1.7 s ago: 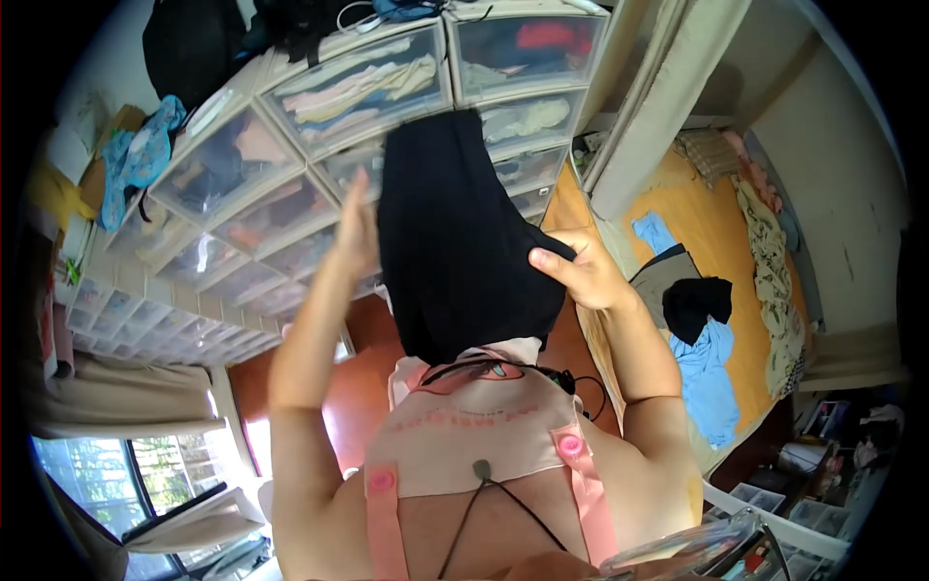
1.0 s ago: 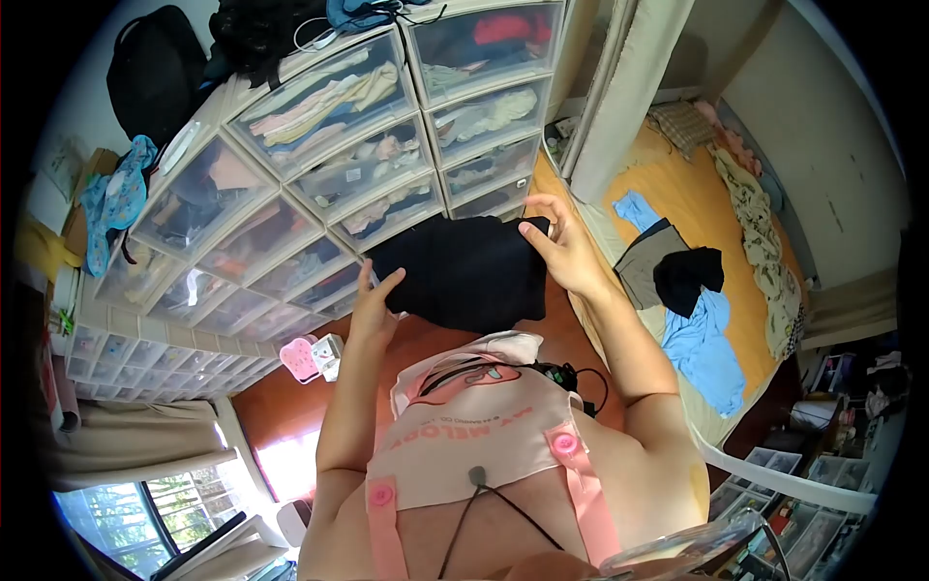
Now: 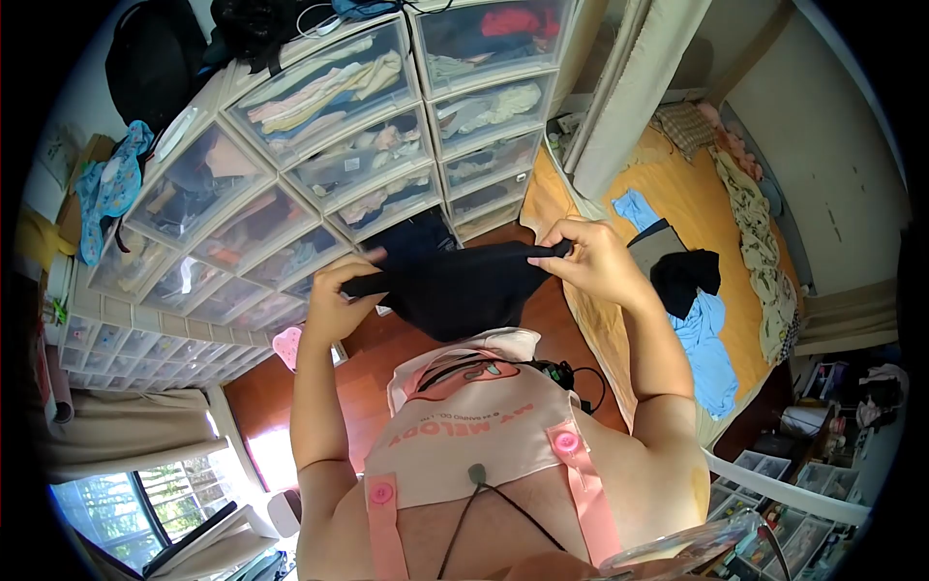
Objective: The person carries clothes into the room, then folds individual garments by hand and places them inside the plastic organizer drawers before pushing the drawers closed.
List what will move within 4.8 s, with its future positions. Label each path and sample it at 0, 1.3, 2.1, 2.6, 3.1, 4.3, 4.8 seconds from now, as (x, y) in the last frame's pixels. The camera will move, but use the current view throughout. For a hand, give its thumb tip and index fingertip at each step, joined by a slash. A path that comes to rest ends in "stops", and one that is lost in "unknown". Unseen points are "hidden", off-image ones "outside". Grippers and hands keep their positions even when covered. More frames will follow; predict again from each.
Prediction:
plain black pants: (459, 286) (438, 415) (431, 280) (454, 293) (453, 281) (442, 261) (444, 267)
left hand: (382, 288)/(382, 275) (204, 408)/(243, 430) (388, 296)/(393, 270) (425, 318)/(395, 268) (395, 312)/(391, 275) (425, 320)/(409, 275) (427, 312)/(406, 272)
right hand: (543, 264)/(555, 253) (522, 372)/(497, 363) (489, 319)/(470, 290) (485, 306)/(484, 280) (492, 300)/(495, 272) (474, 279)/(464, 237) (474, 282)/(468, 245)

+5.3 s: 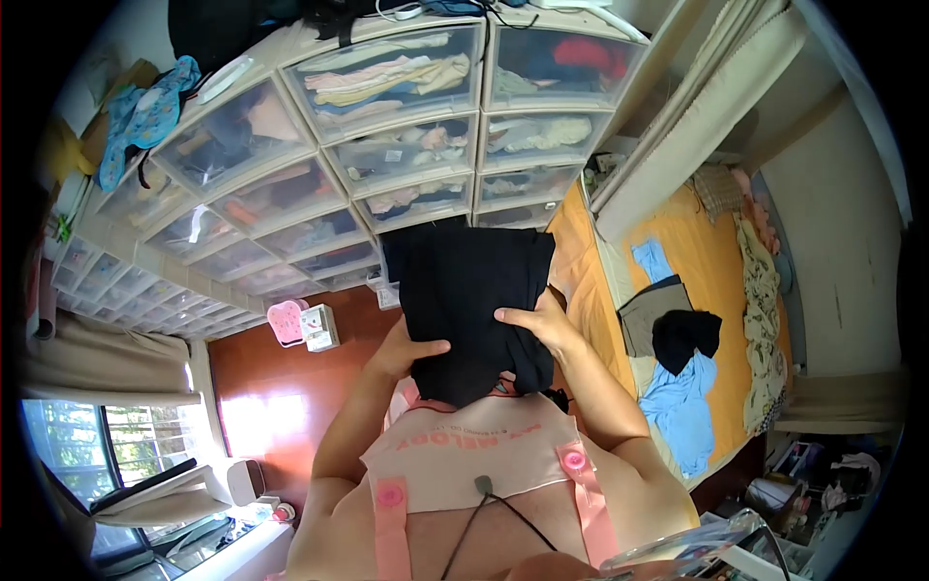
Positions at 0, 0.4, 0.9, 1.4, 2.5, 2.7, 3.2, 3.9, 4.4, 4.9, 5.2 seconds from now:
plain black pants: (473, 309) (431, 319) (422, 269) (426, 255) (428, 245) stops
black pants with gray-striped waistband: (684, 337) (684, 337) (684, 337) (684, 337) (684, 337) (684, 337) (689, 333) (662, 292) (520, 338) (458, 312) (516, 318)
left hand: (449, 349)/(445, 297) (418, 350)/(419, 306) (384, 338)/(388, 336) (429, 379)/(434, 380) (402, 359)/(402, 363) (421, 340)/(419, 343) (579, 372)/(573, 374) (631, 320)/(629, 318) (488, 279)/(563, 268) (323, 292)/(365, 263) (462, 328)/(433, 294)
right hand: (497, 313)/(494, 271) (446, 324)/(443, 308) (428, 258)/(428, 262) (421, 254)/(425, 266) (492, 333)/(500, 328) (580, 357)/(588, 360) (676, 350)/(689, 357) (720, 336)/(721, 331) (598, 352)/(614, 289) (554, 312)/(535, 307) (534, 261)/(520, 270)

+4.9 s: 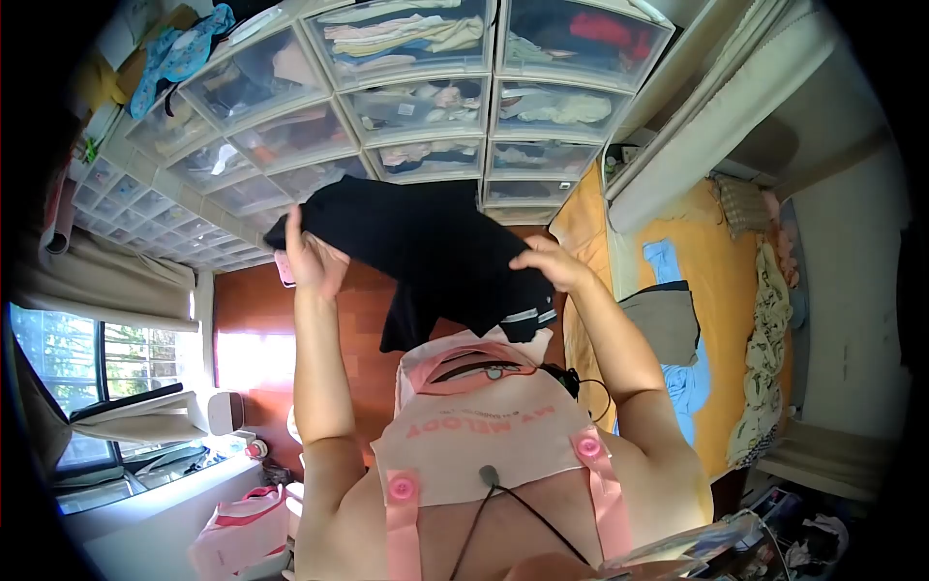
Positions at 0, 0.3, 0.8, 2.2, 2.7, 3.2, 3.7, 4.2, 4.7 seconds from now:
black pants with gray-striped waistband: (421, 251) (476, 266) (461, 254) (482, 325) (468, 284) (462, 236) (461, 217) (451, 246) (460, 249)
left hand: (290, 206)/(335, 188) (414, 262)/(395, 226) (450, 255)/(433, 209) (424, 392)/(427, 364) (392, 276)/(392, 264) (393, 221)/(393, 222) (421, 207)/(428, 193) (418, 213)/(432, 196) (430, 227)/(424, 203)
right hand: (514, 264)/(496, 257) (483, 196)/(471, 205) (477, 224)/(466, 212) (565, 352)/(538, 325) (540, 263)/(533, 237) (508, 188)/(527, 198) (490, 191)/(492, 153) (489, 215)/(481, 192) (472, 196)/(469, 200)

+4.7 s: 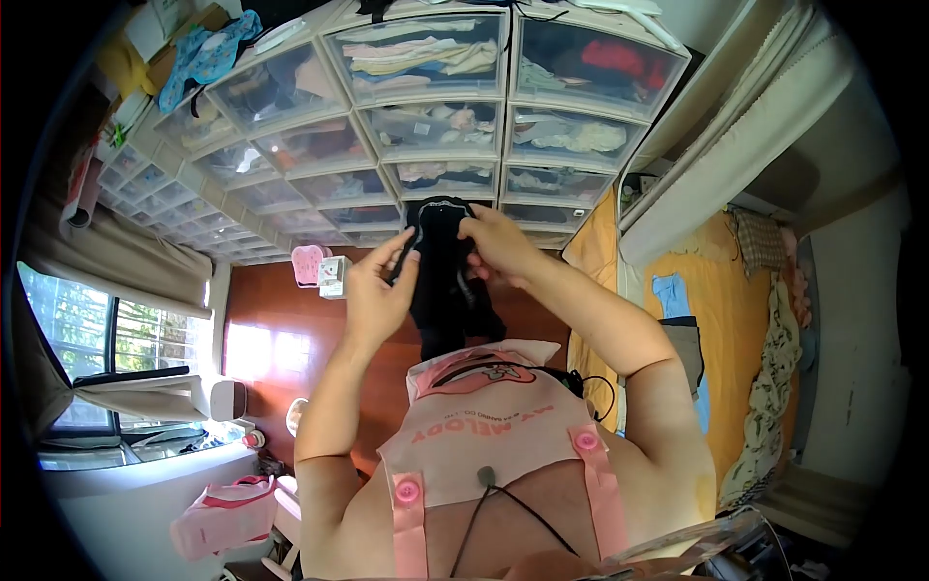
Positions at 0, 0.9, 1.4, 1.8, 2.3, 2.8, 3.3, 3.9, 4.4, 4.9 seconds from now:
black pants with gray-striped waistband: (447, 276) (429, 234) (378, 234) (372, 251) (449, 298) (479, 312) (469, 306) (471, 314) (488, 310) (451, 281)
left hand: (413, 255)/(410, 232) (383, 221)/(378, 198) (268, 201)/(259, 182) (237, 214)/(254, 184) (353, 214)/(406, 224) (419, 325)/(406, 275) (425, 349)/(414, 289) (401, 344)/(408, 324) (341, 298)/(338, 276) (366, 217)/(378, 214)
right hand: (457, 228)/(455, 231) (479, 236)/(472, 165) (491, 265)/(480, 261) (539, 265)/(489, 254) (526, 351)/(499, 330) (532, 324)/(523, 325) (535, 316)/(524, 273) (534, 298)/(529, 284) (589, 329)/(569, 238) (523, 360)/(481, 327)

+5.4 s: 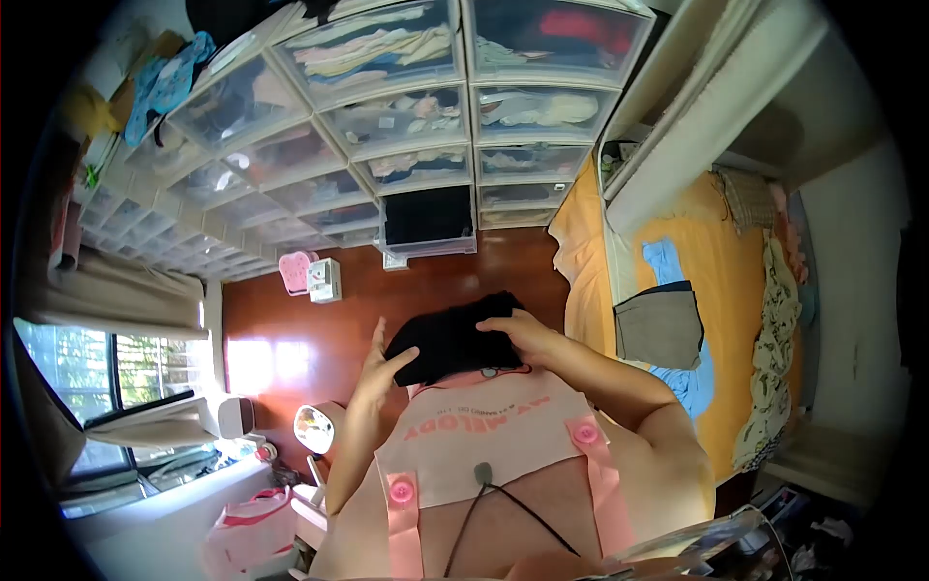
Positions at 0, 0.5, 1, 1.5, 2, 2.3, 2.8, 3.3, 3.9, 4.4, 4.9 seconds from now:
black pants with gray-striped waistband: (456, 338) (458, 349) (462, 330) (446, 250) (399, 201) (425, 221) (422, 220) (416, 219) (419, 220) hidden hidden
clear plastic drawer: (428, 224) (428, 224) (428, 224) (428, 224) (428, 224) (428, 224) (428, 224) (428, 224) (421, 225) (417, 205) (382, 209)
left hand: (414, 350)/(393, 320) (436, 368)/(438, 351) (446, 342)/(451, 326) (396, 308)/(386, 300) (382, 258)/(378, 256) (397, 231)/(390, 218) (422, 230)/(411, 204) (420, 228)/(409, 205) (429, 302)/(428, 298) (423, 330)/(425, 334) (358, 335)/(362, 339)
right hand: (479, 325)/(476, 321) (485, 365)/(472, 327) (481, 336)/(463, 316) (443, 226)/(450, 216) (417, 181)/(423, 179) (471, 224)/(478, 210) (430, 224)/(428, 196) (422, 222)/(418, 202) (429, 241)/(432, 244) (434, 206)/(442, 203) (423, 270)/(433, 273)

